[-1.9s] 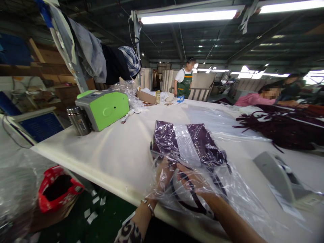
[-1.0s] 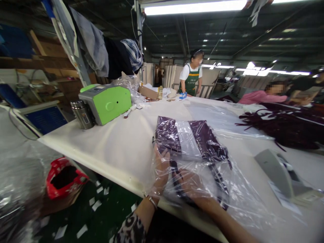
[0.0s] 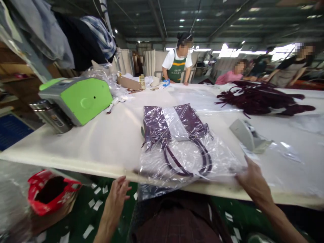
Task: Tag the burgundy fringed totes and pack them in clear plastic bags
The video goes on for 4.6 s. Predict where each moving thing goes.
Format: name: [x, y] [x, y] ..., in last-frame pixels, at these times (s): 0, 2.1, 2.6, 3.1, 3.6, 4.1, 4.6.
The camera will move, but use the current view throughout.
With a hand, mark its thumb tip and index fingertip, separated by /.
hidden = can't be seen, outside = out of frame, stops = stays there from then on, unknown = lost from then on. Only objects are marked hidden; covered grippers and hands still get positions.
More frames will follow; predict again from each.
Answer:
right hand: [235, 168]/[246, 156] [160, 136]/[161, 123] [158, 140]/[159, 130] [153, 149]/[152, 138] [160, 154]/[156, 142] [162, 145]/[158, 143] [170, 137]/[170, 139]

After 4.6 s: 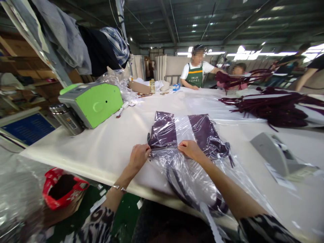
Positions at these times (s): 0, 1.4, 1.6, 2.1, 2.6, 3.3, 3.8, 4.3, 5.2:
burgundy fringed tote in a clear plastic bag: [187, 148] [186, 152] [186, 151] [187, 152] [189, 152] [186, 147] [188, 151] [182, 148] [181, 142]
left hand: [150, 149]/[151, 152] [177, 146]/[174, 147] [177, 146]/[174, 147] [177, 145]/[174, 147] [177, 148]/[176, 148] [178, 148]/[176, 148] [165, 141]/[163, 134] unknown

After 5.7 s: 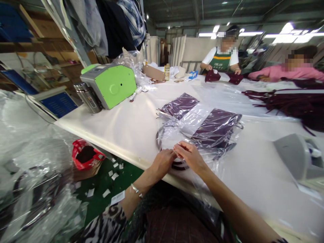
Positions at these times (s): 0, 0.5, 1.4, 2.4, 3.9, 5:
right hand: [174, 146]/[177, 154] [172, 161]/[175, 166] [169, 170]/[169, 173] [224, 208]/[206, 199] [185, 126]/[184, 128] [210, 143]/[211, 140]

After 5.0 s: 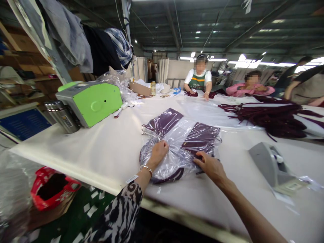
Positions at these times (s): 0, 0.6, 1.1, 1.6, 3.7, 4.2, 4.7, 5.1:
right hand: [196, 159]/[197, 155] [305, 171]/[304, 178] unknown

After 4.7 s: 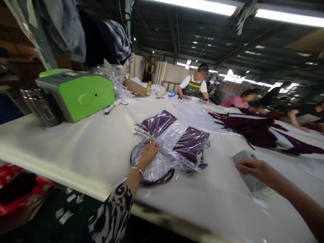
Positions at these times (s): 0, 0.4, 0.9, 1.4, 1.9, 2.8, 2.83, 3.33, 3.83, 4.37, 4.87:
burgundy fringed tote in a clear plastic bag: [168, 144] [166, 143] [165, 144] [165, 141] [168, 141] [167, 144] [168, 144] [167, 150] [165, 152] [166, 151] [159, 150]
left hand: [155, 149]/[157, 147] [155, 149]/[157, 147] [157, 146]/[157, 146] [156, 146]/[156, 147] [155, 146]/[157, 146] [140, 148]/[137, 146] [140, 148]/[138, 147] [135, 140]/[134, 134] [166, 203]/[171, 172] [168, 193]/[180, 173] [139, 184]/[151, 169]
right hand: [235, 167]/[240, 172] [161, 147]/[161, 147] [159, 143]/[158, 139] [163, 139]/[170, 132] [160, 144]/[165, 137] [197, 148]/[197, 150] [196, 149]/[196, 151] [199, 207]/[189, 199] [189, 182]/[185, 168] [209, 152]/[210, 153] [218, 187]/[210, 184]

